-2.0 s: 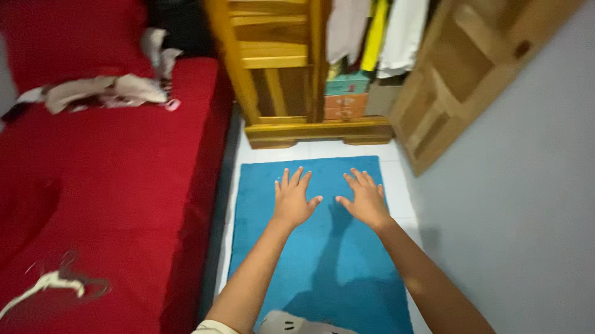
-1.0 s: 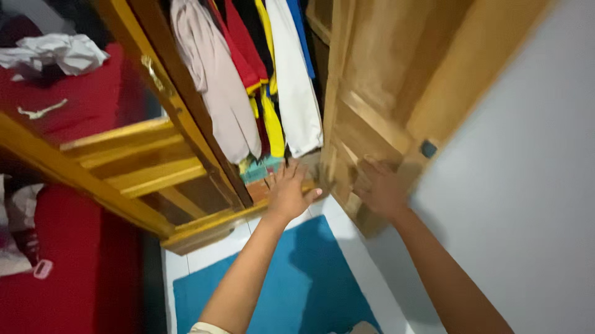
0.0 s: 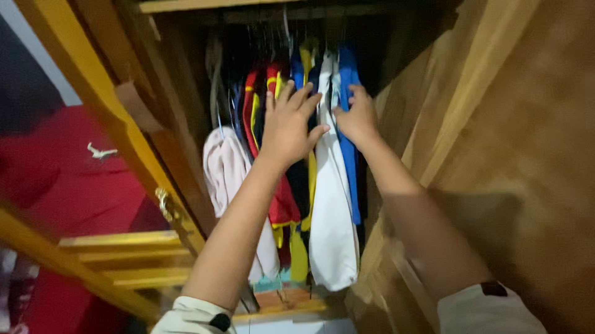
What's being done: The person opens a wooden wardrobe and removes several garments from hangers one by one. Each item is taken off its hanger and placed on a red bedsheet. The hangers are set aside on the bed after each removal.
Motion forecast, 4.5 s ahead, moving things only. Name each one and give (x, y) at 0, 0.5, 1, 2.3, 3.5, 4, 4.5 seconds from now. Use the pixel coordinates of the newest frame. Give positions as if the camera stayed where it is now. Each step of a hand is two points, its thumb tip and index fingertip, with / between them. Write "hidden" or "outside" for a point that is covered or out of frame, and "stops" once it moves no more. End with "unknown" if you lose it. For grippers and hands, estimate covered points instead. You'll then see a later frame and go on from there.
blue shirt with red and yellow panels: (350, 148) (351, 132) (358, 164) (352, 114) outside outside outside
thin wire hanger: hidden hidden (356, 44) (353, 46) outside outside outside
left hand: (326, 131)/(320, 96) (323, 116)/(308, 107) (349, 107)/(337, 89) (338, 105)/(340, 106) outside outside unknown
right hand: (336, 108)/(351, 86) (360, 72)/(358, 80) (362, 94)/(363, 105) (339, 127)/(340, 123) outside outside outside

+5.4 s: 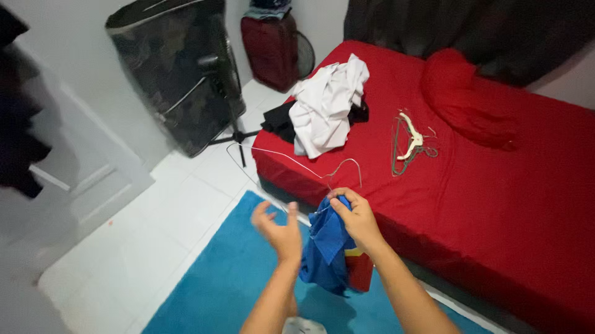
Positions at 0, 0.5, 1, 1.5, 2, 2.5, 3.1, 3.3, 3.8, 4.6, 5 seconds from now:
blue shirt with red and yellow panels: (329, 246) (336, 167) (299, 163) (332, 84) (330, 97) (330, 97) (330, 97) (330, 97) (330, 97) hidden hidden
thin wire hanger: (293, 176) (351, 69) (412, 132) (375, 128) (393, 126) (403, 130) (403, 130) (403, 130) (403, 130) hidden hidden
left hand: (296, 207)/(271, 201) (316, 186)/(315, 179) (292, 129)/(287, 117) (340, 67)/(317, 56) (373, 107)/(379, 110) (383, 122)/(372, 126) (384, 135)/(383, 135) (395, 143)/(398, 134) (427, 187)/(446, 171) outside outside
right hand: (331, 202)/(329, 199) (370, 106)/(368, 106) (416, 111)/(410, 110) (402, 113)/(397, 113) (414, 126)/(412, 130) (391, 169)/(402, 172) (411, 166)/(435, 169) (416, 170)/(441, 171) (436, 206)/(471, 211) outside outside

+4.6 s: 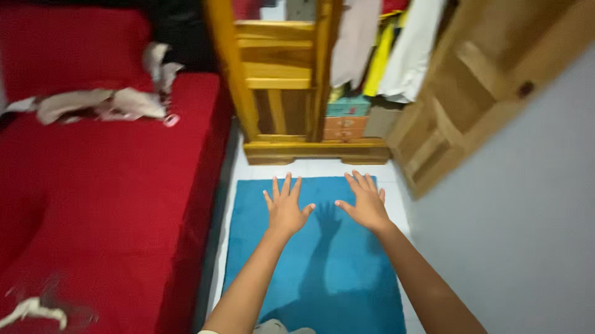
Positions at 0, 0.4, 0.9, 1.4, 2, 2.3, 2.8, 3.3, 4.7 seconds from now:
white shirt with blue-green print: hidden hidden outside outside outside outside outside outside (299, 190)
cream plastic hanger: hidden hidden hidden hidden outside outside outside outside (320, 137)
left hand: (313, 208)/(298, 177) (395, 158)/(387, 128) (427, 97)/(421, 76) (442, 17)/(428, 0) outside outside outside outside (284, 201)/(259, 245)
right hand: (336, 205)/(347, 175) (413, 162)/(431, 136) (464, 102)/(485, 79) (488, 12)/outside outside outside outside outside (321, 149)/(311, 147)

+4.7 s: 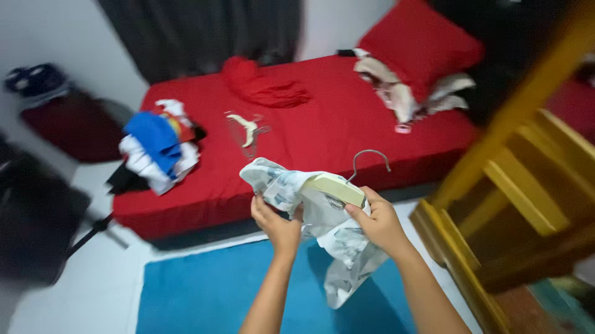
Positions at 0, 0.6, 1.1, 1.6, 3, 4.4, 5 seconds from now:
white shirt with blue-green print: (335, 227) (256, 231) (239, 167) (189, 120) (145, 90) (154, 99) (154, 99)
cream plastic hanger: (338, 189) (253, 178) (196, 96) (199, 19) (237, 87) (253, 118) (253, 118)
left hand: (301, 204)/(257, 192) (151, 202)/(157, 202) (251, 184)/(241, 161) (181, 146)/(185, 144) (128, 68)/(114, 67) (211, 117)/(210, 103) (248, 125)/(257, 108)
right hand: (348, 207)/(348, 199) (277, 179)/(272, 174) (208, 112)/(204, 110) (197, 40)/(193, 41) (236, 94)/(234, 96) (241, 112)/(248, 102) (266, 130)/(281, 118)

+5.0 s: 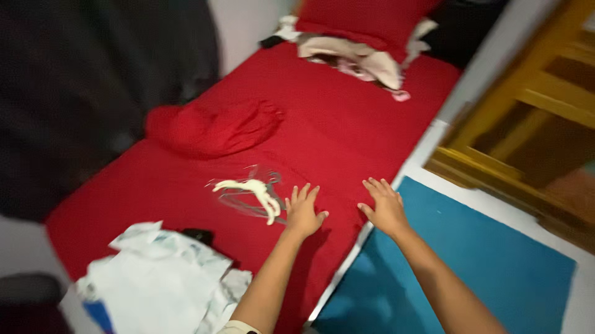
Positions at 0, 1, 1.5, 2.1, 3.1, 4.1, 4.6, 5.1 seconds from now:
left hand: (327, 215)/(316, 186) outside outside outside outside outside outside outside
right hand: (359, 206)/(364, 180) outside outside outside outside outside outside outside

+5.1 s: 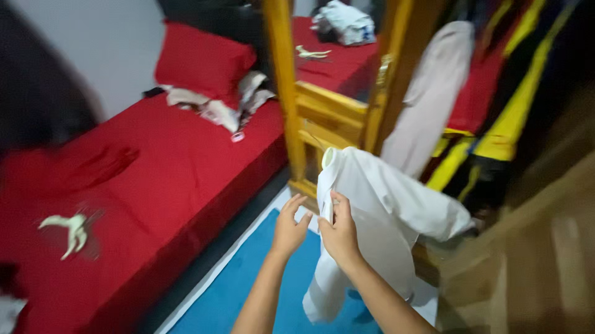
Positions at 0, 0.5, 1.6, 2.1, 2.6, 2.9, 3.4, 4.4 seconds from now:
plain white long-sleeved shirt: (372, 223) (242, 322) (116, 280) (19, 314) outside outside outside outside
cream plastic hanger with red sticker: (328, 158) (166, 268) (61, 221) outside (1, 220) outside outside outside
left hand: (310, 214)/(305, 197) (179, 290)/(147, 277) outside/(15, 333) outside outside outside outside outside
right hand: (322, 218)/(332, 192) (211, 304)/(199, 285) (109, 207)/(103, 210) outside outside outside outside outside

